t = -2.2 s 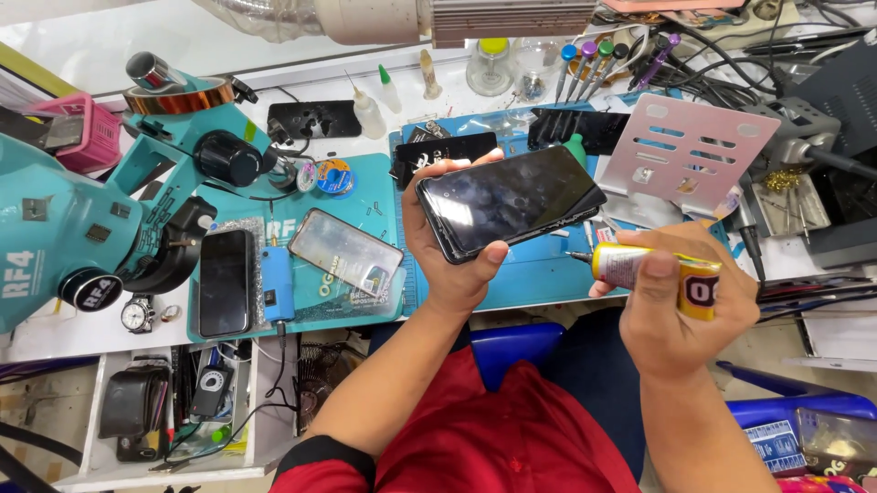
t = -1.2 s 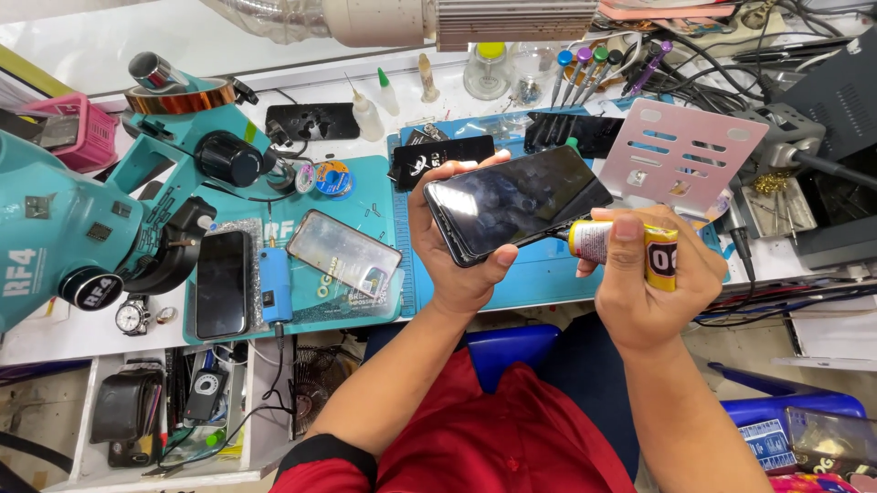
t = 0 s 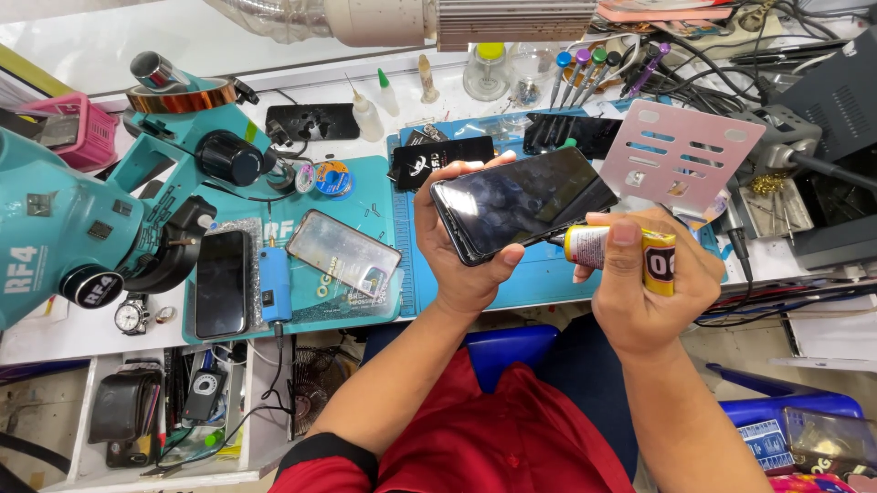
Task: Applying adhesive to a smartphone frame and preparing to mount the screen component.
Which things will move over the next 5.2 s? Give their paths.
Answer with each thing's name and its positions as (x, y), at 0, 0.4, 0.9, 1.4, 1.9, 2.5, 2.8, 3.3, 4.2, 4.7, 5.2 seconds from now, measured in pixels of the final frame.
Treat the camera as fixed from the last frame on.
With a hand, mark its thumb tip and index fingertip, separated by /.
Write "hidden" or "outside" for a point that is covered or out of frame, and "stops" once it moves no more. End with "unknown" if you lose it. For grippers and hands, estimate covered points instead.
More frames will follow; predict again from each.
yellow glue tube: (621, 252) (620, 253) (619, 257) (613, 259) (609, 262) (601, 264) (643, 265) (674, 334) (582, 277) stops
left hand: (512, 254)/(456, 173) (517, 252)/(460, 174) (521, 256)/(464, 177) (521, 255)/(463, 177) (521, 256)/(466, 177) (521, 257)/(466, 177) (499, 244)/(442, 171) (527, 245)/(452, 177) (534, 254)/(461, 178) stops
right hand: (622, 219)/(597, 229) (622, 219)/(596, 230) (620, 223)/(595, 239) (616, 226)/(585, 230) (611, 230)/(583, 241) (601, 234)/(576, 243) (632, 236)/(619, 236) (671, 325)/(670, 296) (585, 261)/(586, 255) (580, 266)/(585, 262) (578, 268)/(581, 261)

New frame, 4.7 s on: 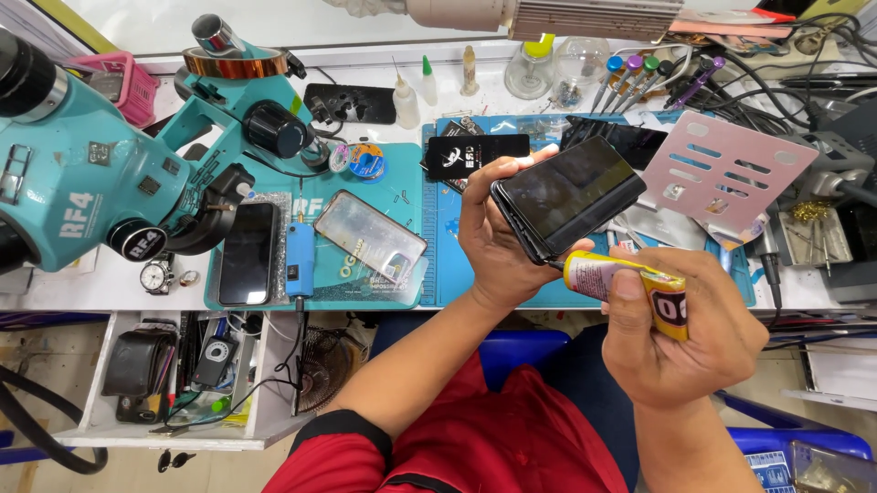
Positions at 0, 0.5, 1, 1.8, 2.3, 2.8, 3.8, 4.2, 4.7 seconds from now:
black smartphone with loose screen: (567, 197) (568, 199) (572, 203) (576, 208) (578, 210) (579, 213) stops
left hand: (584, 254)/(514, 171) (587, 255)/(516, 175) (589, 265)/(523, 180) (593, 276)/(527, 187) (593, 281)/(532, 188) (598, 280)/(536, 192) (601, 276)/(540, 198) (601, 276)/(543, 201) (602, 290)/(546, 202)
right hand: (630, 270)/(631, 268) (627, 272)/(627, 266) (625, 272)/(624, 267) (623, 270)/(622, 268) (623, 268)/(619, 263) (621, 267)/(621, 257) (619, 263)/(624, 255) stops

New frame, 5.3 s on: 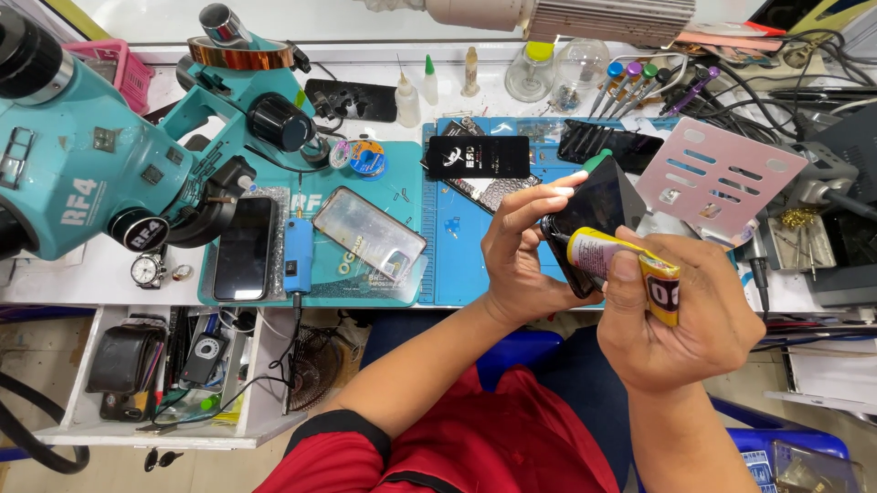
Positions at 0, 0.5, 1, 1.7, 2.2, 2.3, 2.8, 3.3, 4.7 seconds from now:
black smartphone with loose screen: (592, 216) (570, 207) (484, 165) (496, 169) (499, 167) (500, 167) (497, 163) (485, 159) (518, 172)
yellow glue tube: (625, 267) (669, 261) (552, 289) hidden hidden hidden hidden hidden (562, 281)
left hand: (612, 290)/(561, 204) (592, 249)/(539, 182) (524, 189)/(450, 143) (530, 202)/(467, 152) (536, 201)/(469, 155) (535, 200)/(469, 156) (535, 190)/(464, 150) (519, 181)/(447, 142) (465, 185)/(453, 130)
right hand: (628, 251)/(631, 246) (677, 253)/(667, 232) (544, 277)/(541, 264) (478, 230)/(458, 187) (488, 244)/(472, 204) (492, 248)/(474, 206) (504, 259)/(487, 210) (524, 273)/(508, 230) (662, 268)/(675, 277)

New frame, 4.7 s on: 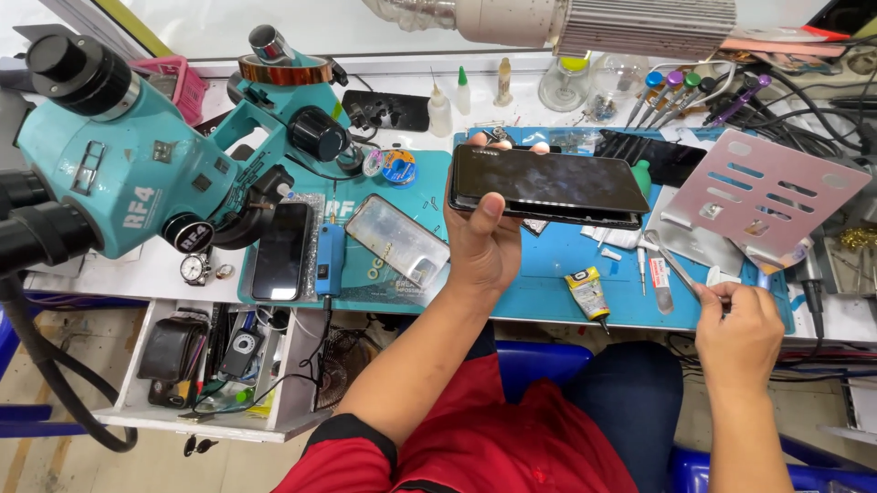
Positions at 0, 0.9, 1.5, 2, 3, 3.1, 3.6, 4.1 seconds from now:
black smartphone with loose screen: (547, 185) (574, 226) (569, 222) (571, 216) (560, 214) (560, 215) (532, 205) (516, 206)
left hand: (492, 197)/(482, 142) (536, 213)/(542, 164) (540, 208)/(540, 162) (542, 198)/(542, 160) (592, 252)/(510, 157) (592, 252)/(510, 159) (568, 229)/(475, 159) (569, 233)/(500, 177)
right hand: (702, 285)/(717, 296) (653, 307)/(672, 223) (611, 296)/(622, 228) (612, 288)/(630, 225) (605, 285)/(619, 216) (608, 288)/(618, 215) (629, 265)/(640, 158) (572, 303)/(603, 281)

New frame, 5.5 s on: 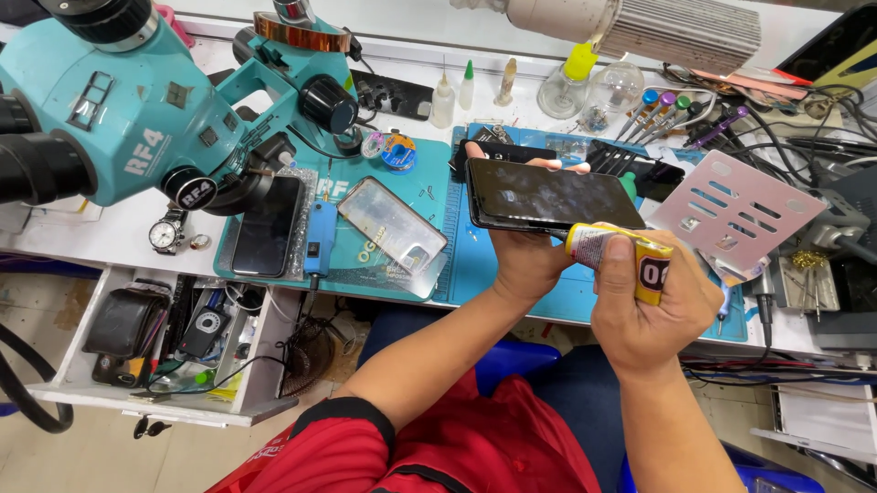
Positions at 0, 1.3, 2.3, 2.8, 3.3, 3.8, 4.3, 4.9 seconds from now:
black smartphone with loose screen: (552, 199) (556, 199) (560, 201) (561, 202) (562, 206) stops
yellow glue tube: (619, 256) (611, 252) (604, 252) (600, 252) (594, 256) (590, 257) (584, 258) (577, 259)
left hand: (592, 241)/(473, 150) (595, 240)/(479, 147) (611, 241)/(483, 151) (614, 242)/(482, 151) (615, 248)/(532, 160) (616, 251)/(551, 178) (612, 250)/(531, 160) (606, 250)/(491, 159)
right hand: (625, 241)/(616, 251) (617, 236)/(616, 244) (615, 224)/(606, 254) (610, 225)/(601, 253) (607, 229)/(597, 258) (601, 230)/(591, 250) (595, 233)/(584, 256) (587, 231)/(580, 254)

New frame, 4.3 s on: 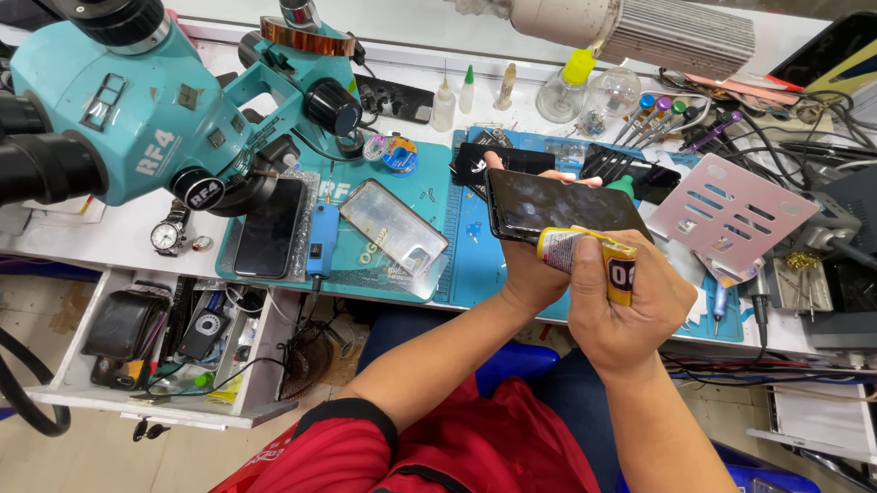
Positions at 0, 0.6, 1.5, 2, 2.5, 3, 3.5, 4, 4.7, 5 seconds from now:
black smartphone with loose screen: (566, 211) (566, 212) (532, 182) (576, 209) (575, 214) (543, 208) (519, 187) (536, 206) (551, 198) (560, 204)
yellow glue tube: (586, 257) (581, 258) (736, 325) (743, 296) (726, 305) (754, 307) (712, 256) (719, 272) (700, 260) (701, 261)
left hand: (612, 251)/(532, 163) (606, 251)/(492, 162) (555, 197)/(485, 130) (571, 220)/(590, 182) (574, 236)/(572, 191) (553, 250)/(541, 182) (535, 206)/(479, 134) (540, 241)/(544, 180) (580, 232)/(547, 153) (595, 240)/(560, 156)
right hand: (596, 233)/(586, 256) (589, 231)/(582, 255) (710, 315)/(688, 317) (677, 260)/(724, 266) (684, 261)/(717, 281) (748, 270)/(734, 269) (725, 230)/(702, 235) (739, 247)/(686, 247) (715, 233)/(675, 246) (715, 231)/(679, 247)

